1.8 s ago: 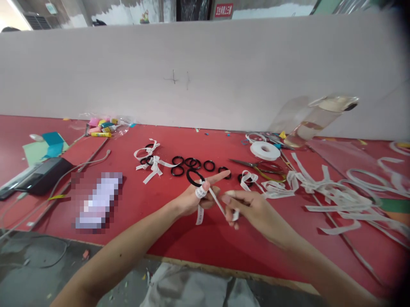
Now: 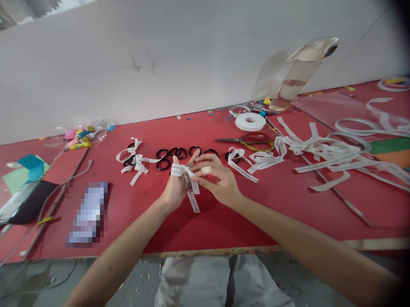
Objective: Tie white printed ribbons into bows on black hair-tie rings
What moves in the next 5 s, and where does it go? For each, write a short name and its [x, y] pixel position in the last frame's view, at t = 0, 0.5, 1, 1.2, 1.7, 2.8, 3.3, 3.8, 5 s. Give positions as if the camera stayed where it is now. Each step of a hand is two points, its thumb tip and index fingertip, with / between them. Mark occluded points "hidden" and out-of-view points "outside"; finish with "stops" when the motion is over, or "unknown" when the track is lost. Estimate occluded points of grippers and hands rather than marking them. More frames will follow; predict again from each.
left hand: [182, 152]/[198, 151] [181, 150]/[204, 154] [185, 152]/[201, 155] [185, 154]/[202, 156] [192, 156]/[204, 154] [180, 156]/[205, 160] [181, 151]/[210, 160] [181, 152]/[204, 154] [185, 155]/[202, 175]
right hand: [192, 178]/[192, 180] [191, 178]/[192, 180] [190, 180]/[194, 184] [191, 181]/[194, 182] [191, 180]/[194, 181] [198, 171]/[200, 174] [202, 167]/[203, 171] [192, 179]/[191, 181] [194, 177]/[191, 183]

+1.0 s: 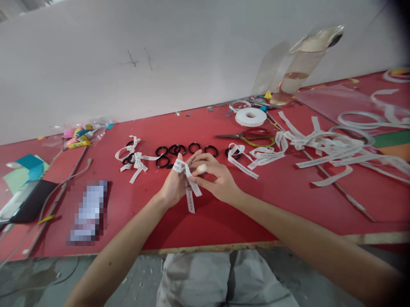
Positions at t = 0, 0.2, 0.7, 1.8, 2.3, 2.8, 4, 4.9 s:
left hand: [183, 149]/[200, 152] [183, 151]/[201, 153] [190, 153]/[203, 151] [179, 153]/[205, 156] [180, 148]/[210, 157] [179, 149]/[203, 151] [184, 152]/[201, 172] [186, 153]/[203, 172]
right hand: [189, 177]/[193, 181] [190, 178]/[193, 180] [190, 177]/[193, 178] [196, 168]/[199, 171] [201, 164]/[202, 168] [190, 176]/[190, 178] [193, 175]/[190, 180] [191, 173]/[190, 173]

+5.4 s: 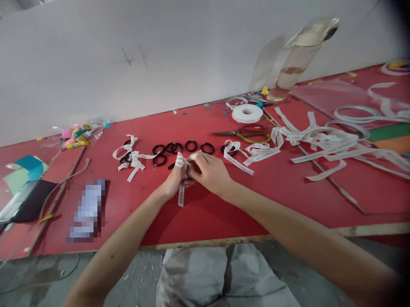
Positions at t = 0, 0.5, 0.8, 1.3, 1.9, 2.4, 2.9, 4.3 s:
left hand: [178, 150]/[189, 171] [179, 151]/[189, 172] [179, 152]/[191, 171] [183, 154]/[190, 174] [180, 151]/[192, 172] [186, 153]/[196, 173] [186, 154]/[196, 174] [182, 153]/[197, 177]
right hand: [190, 165]/[188, 163] [192, 165]/[189, 166] [194, 165]/[190, 166] [194, 165]/[187, 163] [193, 167]/[191, 167] [192, 173]/[192, 171] stops

